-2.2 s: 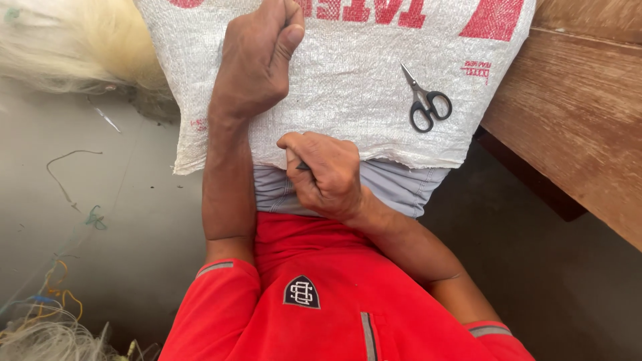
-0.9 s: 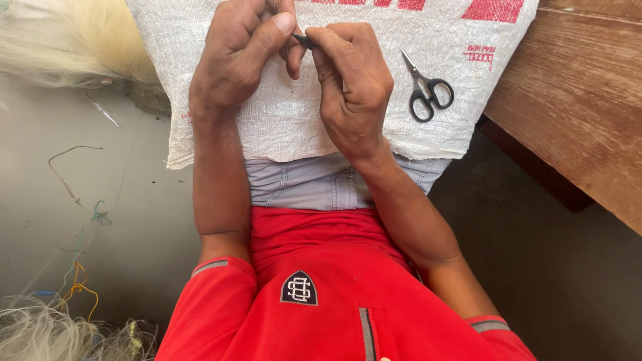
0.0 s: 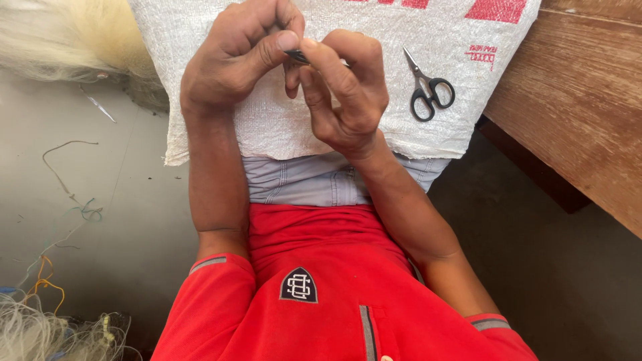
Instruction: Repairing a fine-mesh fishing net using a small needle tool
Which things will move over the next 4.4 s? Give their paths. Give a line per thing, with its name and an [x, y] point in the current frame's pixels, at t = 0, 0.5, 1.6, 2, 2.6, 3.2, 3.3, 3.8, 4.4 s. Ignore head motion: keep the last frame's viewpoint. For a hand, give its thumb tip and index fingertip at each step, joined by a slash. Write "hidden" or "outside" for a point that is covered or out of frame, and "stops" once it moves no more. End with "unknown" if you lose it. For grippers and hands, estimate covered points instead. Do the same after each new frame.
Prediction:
black netting needle: [299, 56] [299, 62] outside outside [304, 46] [346, 46] [338, 41] [371, 87] [506, 62]
fine-mesh fishing net with rings: hidden hidden hidden [253, 7] outside outside outside outside outside
left hand: [295, 44]/[297, 45] [292, 50]/[296, 50] [261, 7]/[273, 22] [259, 14]/[269, 23] [264, 30]/[271, 41] [260, 31]/[268, 41] [260, 32]/[268, 43] [261, 29]/[267, 40] [257, 26]/[262, 21]
right hand: [304, 64]/[304, 45] [307, 55]/[304, 47] outside outside [304, 45]/[296, 41] [332, 58]/[336, 35] [329, 49]/[330, 29] [367, 98]/[367, 67] [499, 94]/[513, 47]

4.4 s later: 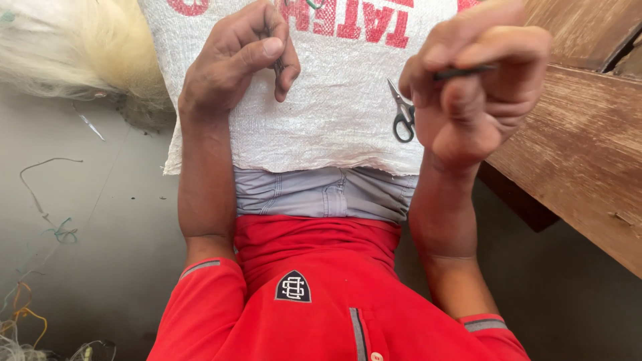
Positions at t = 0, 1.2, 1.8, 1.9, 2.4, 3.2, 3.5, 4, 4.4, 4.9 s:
black netting needle: [463, 71] [445, 31] [459, 64] [443, 78] [363, 102] [378, 103] stops
black-handled scissors: [403, 112] [403, 112] [403, 112] [403, 112] [403, 112] [412, 114] [423, 116] [332, 143] [306, 98] [298, 89]
fine-mesh fishing net with rings: [291, 12] [297, 14] [295, 12] [295, 12] outside outside outside outside outside outside
left hand: [277, 49]/[280, 46] [280, 55]/[287, 50] [289, 46]/[288, 48] [286, 43]/[288, 44] [275, 37]/[274, 34] [298, 56]/[292, 31] [298, 61]/[293, 39] [285, 61]/[291, 42] [270, 63]/[277, 46] [275, 65]/[279, 48]
right hand: [458, 86]/[466, 58] [420, 46]/[410, 39] [433, 83]/[426, 86] [414, 97]/[407, 97] [365, 125]/[368, 104] [410, 133]/[420, 111] [419, 143]/[432, 114] [329, 162]/[334, 124] [307, 131]/[317, 85] [298, 122]/[308, 79]

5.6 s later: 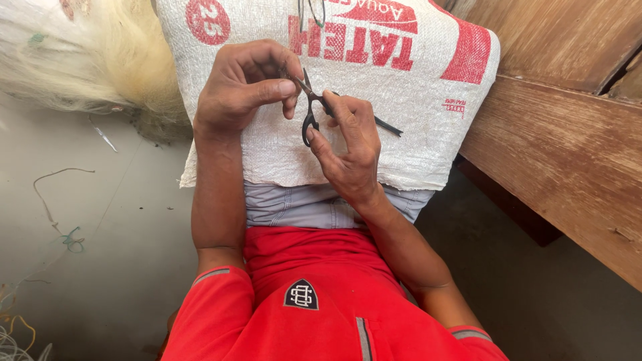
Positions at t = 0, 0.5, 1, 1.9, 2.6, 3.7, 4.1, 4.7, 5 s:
black-handled scissors: [313, 104] [314, 101] [317, 102] [327, 108] [325, 108] [434, 150] [432, 132] [458, 138] [465, 134]
fine-mesh fishing net with rings: [306, 20] [309, 21] [307, 24] [315, 31] [313, 31] outside outside outside outside
left hand: [291, 91]/[295, 76] [293, 93]/[297, 78] [294, 94]/[296, 78] [309, 90]/[312, 81] [307, 93]/[309, 87] outside [183, 23]/[181, 25] [220, 25]/[224, 16] [234, 70]/[241, 60]
right hand: [308, 131]/[325, 93] [308, 127]/[327, 90] [312, 123]/[326, 94] [322, 132]/[340, 98] [321, 129]/[335, 98] [433, 178]/[460, 162] [444, 164]/[469, 153] [467, 165]/[478, 165] [405, 174]/[394, 153]

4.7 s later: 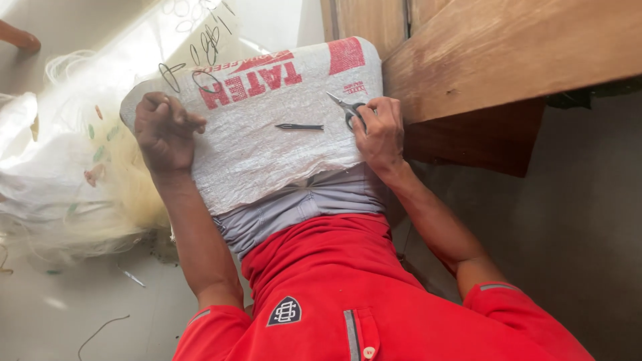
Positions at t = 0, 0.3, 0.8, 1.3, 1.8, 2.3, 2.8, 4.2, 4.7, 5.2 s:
fine-mesh fishing net with rings: [196, 65] [180, 72] [189, 64] [211, 83] [213, 88] [214, 87] [213, 87] [202, 70] [198, 69] [188, 65]
left hand: [161, 107]/[161, 101] [170, 120]/[173, 114] [186, 122]/[191, 118] [183, 118]/[190, 117] [201, 119]/[197, 119] [203, 117]/[190, 120] [198, 121]/[185, 119] [198, 119]/[182, 120] [192, 128]/[178, 131] [188, 130]/[176, 132]
right hand: [351, 116]/[357, 112] [285, 124]/[278, 120] [247, 112]/[246, 111] [247, 126]/[250, 124] [246, 128]/[249, 127] [246, 124]/[248, 124] [240, 128]/[242, 123] unknown

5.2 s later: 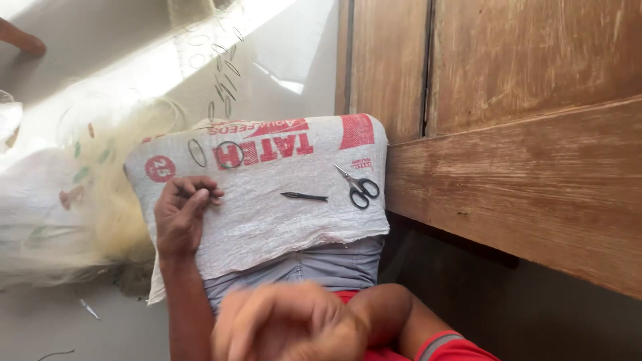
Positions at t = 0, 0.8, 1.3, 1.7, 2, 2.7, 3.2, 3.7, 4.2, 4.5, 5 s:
black netting needle: [305, 197] [305, 197] [304, 196] [311, 198] [313, 195] [293, 155] [139, 170] [161, 155] [172, 142] [220, 136] [285, 139]
fine-mesh fishing net with rings: [216, 130] [213, 125] [218, 129] [218, 131] [223, 135] [219, 135] [200, 113] [204, 109] [210, 97] [203, 131] [205, 142]
left hand: [203, 191]/[191, 193] [204, 189]/[193, 188] [209, 189]/[196, 188] [208, 186]/[199, 186] [212, 186]/[201, 186] [213, 184]/[202, 180] [191, 189]/[189, 172] [210, 198]/[193, 172] [202, 187]/[186, 182] stops
right hand: outside/[232, 356] [307, 218]/[303, 217] [306, 215]/[305, 205] [318, 197]/[320, 188] [322, 188]/[319, 181] [282, 176]/[282, 162] [145, 187]/[149, 185] [156, 164]/[161, 165] [164, 144]/[162, 142] [214, 139]/[204, 128] [282, 135]/[275, 129]

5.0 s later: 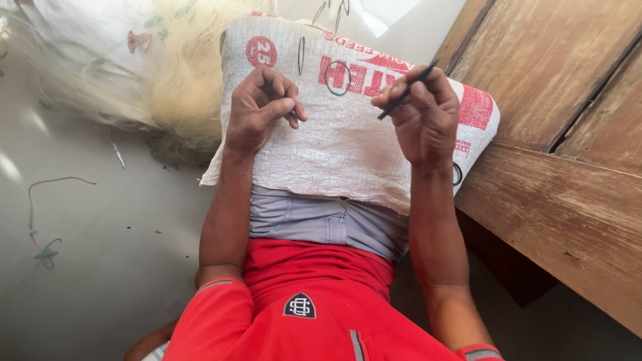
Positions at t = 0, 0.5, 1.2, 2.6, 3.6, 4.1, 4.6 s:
black netting needle: [407, 91] [433, 98] [484, 103] [315, 108] [307, 177] [319, 117] [328, 127]
left hand: [291, 106]/[276, 94] [295, 106]/[281, 94] [293, 106]/[280, 93] [301, 110]/[289, 98] [296, 110]/[282, 98] [293, 109]/[279, 98] [289, 106]/[275, 97]
right hand: [416, 86]/[413, 75] [445, 95]/[442, 83] [497, 102]/[496, 92] [322, 105]/[315, 103] [294, 175]/[293, 165] [320, 123]/[334, 91] [325, 134]/[321, 117]

